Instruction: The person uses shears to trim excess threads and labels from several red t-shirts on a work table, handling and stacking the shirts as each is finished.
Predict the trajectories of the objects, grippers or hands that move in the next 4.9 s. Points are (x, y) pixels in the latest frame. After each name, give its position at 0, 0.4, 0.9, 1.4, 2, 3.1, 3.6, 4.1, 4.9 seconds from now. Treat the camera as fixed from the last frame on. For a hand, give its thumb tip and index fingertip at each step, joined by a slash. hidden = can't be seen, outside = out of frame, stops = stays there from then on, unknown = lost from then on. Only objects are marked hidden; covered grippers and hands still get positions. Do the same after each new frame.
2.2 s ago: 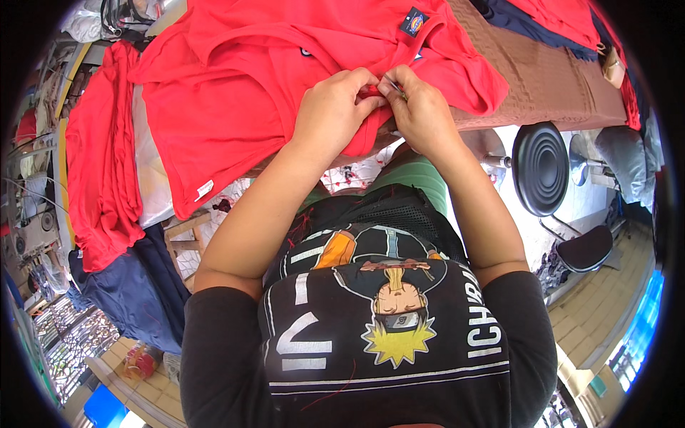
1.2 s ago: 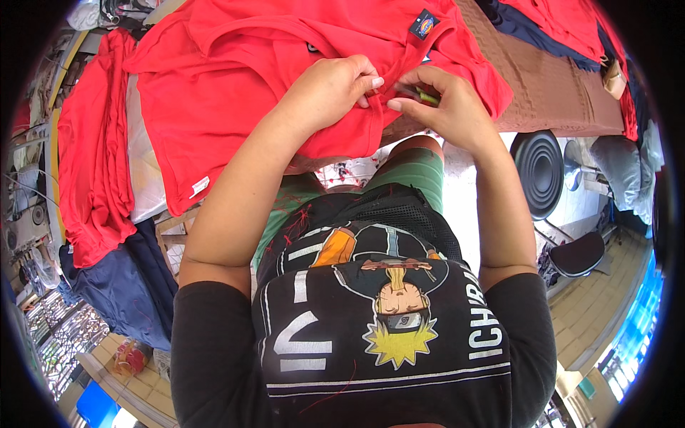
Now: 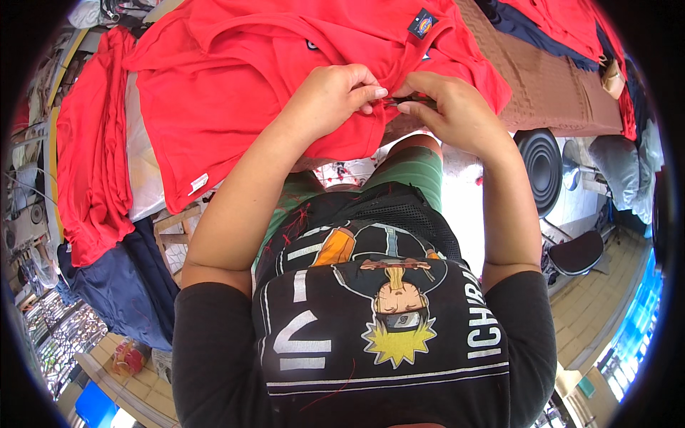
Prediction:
red t-shirt with a dark label: (308, 58) (307, 58) (311, 58) (312, 59) (311, 58) (313, 58) (328, 61) (309, 63) (314, 62)
small thread shears: (412, 102) (406, 102) (405, 95) (403, 100) (398, 97) (398, 101) (416, 100) (398, 109) (395, 121)
left hand: (382, 92)/(374, 96) (379, 97)/(372, 93) (375, 116)/(371, 97) (367, 96)/(362, 98) (371, 94)/(363, 94) (371, 101)/(366, 91) (343, 171)/(340, 165) (329, 111)/(321, 108) (353, 101)/(350, 98)
right hand: (410, 106)/(405, 95) (400, 107)/(399, 98) (395, 100)/(394, 88) (398, 103)/(390, 96) (393, 103)/(384, 94) (398, 106)/(393, 98) (412, 106)/(411, 91) (382, 117)/(388, 103) (391, 129)/(392, 108)

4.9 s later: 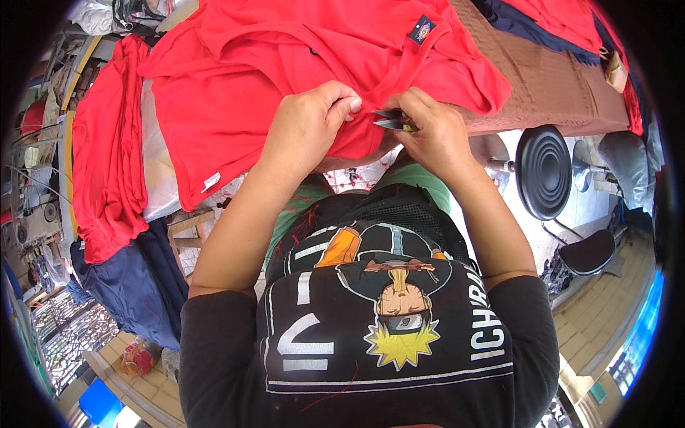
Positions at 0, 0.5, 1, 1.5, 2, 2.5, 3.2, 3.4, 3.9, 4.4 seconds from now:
small thread shears: (396, 120) (391, 109) (397, 112) (401, 111) (401, 98) (403, 94) (414, 96) (392, 101) (416, 78) (408, 111)
left hand: (355, 102)/(352, 100) (358, 102)/(353, 100) (329, 124)/(328, 106) (359, 107)/(357, 97) (319, 127)/(316, 114) (255, 182)/(258, 158) (362, 124)/(357, 88) (367, 125)/(357, 84) (369, 129)/(364, 123) (361, 107)/(362, 108)
right hand: (394, 128)/(393, 108) (384, 118)/(386, 105) (380, 123)/(382, 98) (383, 117)/(384, 102) (377, 98)/(383, 89) (379, 94)/(383, 85) (385, 99)/(390, 93) (368, 106)/(371, 99) (382, 78)/(389, 71) (396, 121)/(394, 110)

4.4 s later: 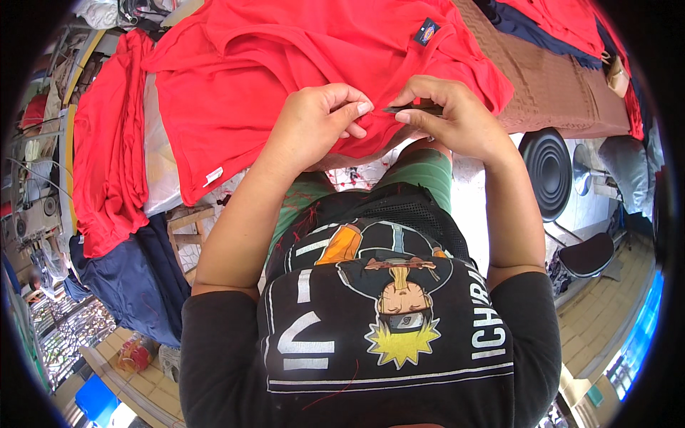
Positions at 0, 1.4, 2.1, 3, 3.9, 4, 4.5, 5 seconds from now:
red t-shirt with a dark label: (321, 64) (321, 62) (322, 63) (320, 68) (285, 42) (287, 44) (269, 35) (275, 42)
small thread shears: (412, 109) (408, 113) (404, 111) (467, 80) (448, 28) (446, 28) (387, 70) (445, 60)
left hand: (365, 104)/(366, 106) (365, 114)/(366, 104) (365, 111)/(367, 108) (351, 167)/(336, 171) (276, 36)/(295, 41) (278, 36)/(298, 42) (300, 41)/(320, 48) (317, 59)/(319, 56)
right hand: (399, 119)/(398, 108) (398, 122)/(396, 112) (394, 121)/(392, 110) (458, 92)/(455, 69) (414, 30)/(416, 36) (414, 29)/(415, 34) (359, 73)/(338, 53) (393, 54)/(396, 50)

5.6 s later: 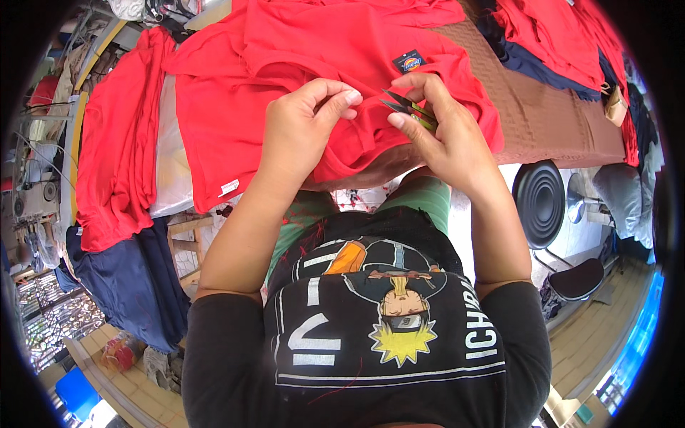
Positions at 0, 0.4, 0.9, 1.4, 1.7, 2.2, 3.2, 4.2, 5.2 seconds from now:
red t-shirt with a dark label: (316, 75) (313, 79) (320, 78) stops
small thread shears: (412, 110) (388, 116) (386, 116) (441, 90) (426, 141) (420, 135) (406, 129) (434, 94) (463, 99)
left hand: (351, 96)/(352, 96) (351, 97)/(354, 97) (372, 129)/(364, 125) (342, 136)/(343, 119) (362, 142)/(358, 118) (366, 138)/(362, 116) (364, 131)/(362, 107) (367, 154)/(367, 142) (394, 91)/(396, 87)
right hand: (394, 119)/(402, 97) (388, 124)/(388, 111) (389, 123)/(391, 109) (437, 106)/(442, 85) (393, 139)/(394, 124) (385, 134)/(388, 122) (409, 140)/(400, 116) (424, 93)/(425, 71) (426, 86)/(427, 78)

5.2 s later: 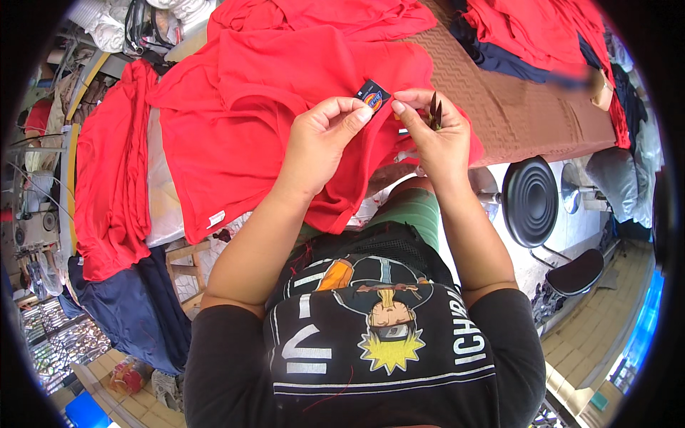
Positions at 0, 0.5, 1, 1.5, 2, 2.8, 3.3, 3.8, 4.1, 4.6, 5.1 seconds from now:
red t-shirt with a dark label: (298, 107) (296, 107) (296, 107) (295, 108) (295, 112) (295, 112) (295, 112) (295, 112) (296, 105) (261, 96) outside
small thread shears: (435, 112) (401, 111) (404, 113) (384, 128) (432, 112) (408, 195) (390, 248) (388, 203) (387, 183) (464, 114) hidden
left hand: (364, 113)/(366, 108) (354, 110)/(360, 107) (350, 109)/(357, 106) (345, 108)/(354, 107) (246, 174)/(247, 186) (166, 219)/(161, 205) (221, 259)/(217, 255) (173, 205)/(158, 189) (240, 107)/(236, 82) (118, 27)/(129, 16) unknown
right hand: (395, 103)/(396, 95) (396, 122)/(403, 100) (398, 119)/(400, 108) (388, 139)/(389, 123) (420, 116)/(422, 99) (498, 367)/(473, 384) (385, 259)/(360, 239) (394, 225)/(365, 193) (393, 193)/(391, 179) (406, 130)/(412, 117) unknown

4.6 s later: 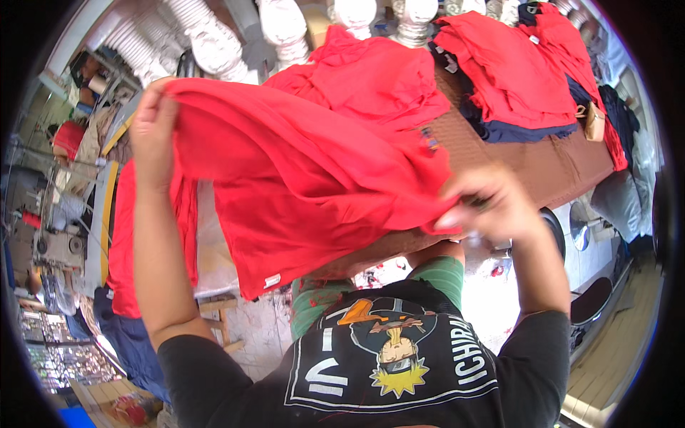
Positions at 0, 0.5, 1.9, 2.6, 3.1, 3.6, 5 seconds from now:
red t-shirt with a dark label: (310, 177) (250, 77) (364, 165) (365, 170) (363, 170) (359, 171) (359, 165)
small thread shears: (473, 200) hidden (421, 205) (426, 214) (414, 211) (408, 211) (417, 200)
left hand: (192, 92)/(201, 84) (118, 4)/(120, 11) (393, 227)/(390, 209) (397, 203)/(383, 212) (401, 197)/(387, 209) (399, 198)/(388, 207) (400, 197)/(397, 201)
right hand: (435, 216)/(438, 205) (549, 10)/(543, 6) (403, 207)/(411, 206) (407, 221)/(417, 217) (413, 218)/(414, 205) (410, 215)/(408, 203) (420, 203)/(418, 195)

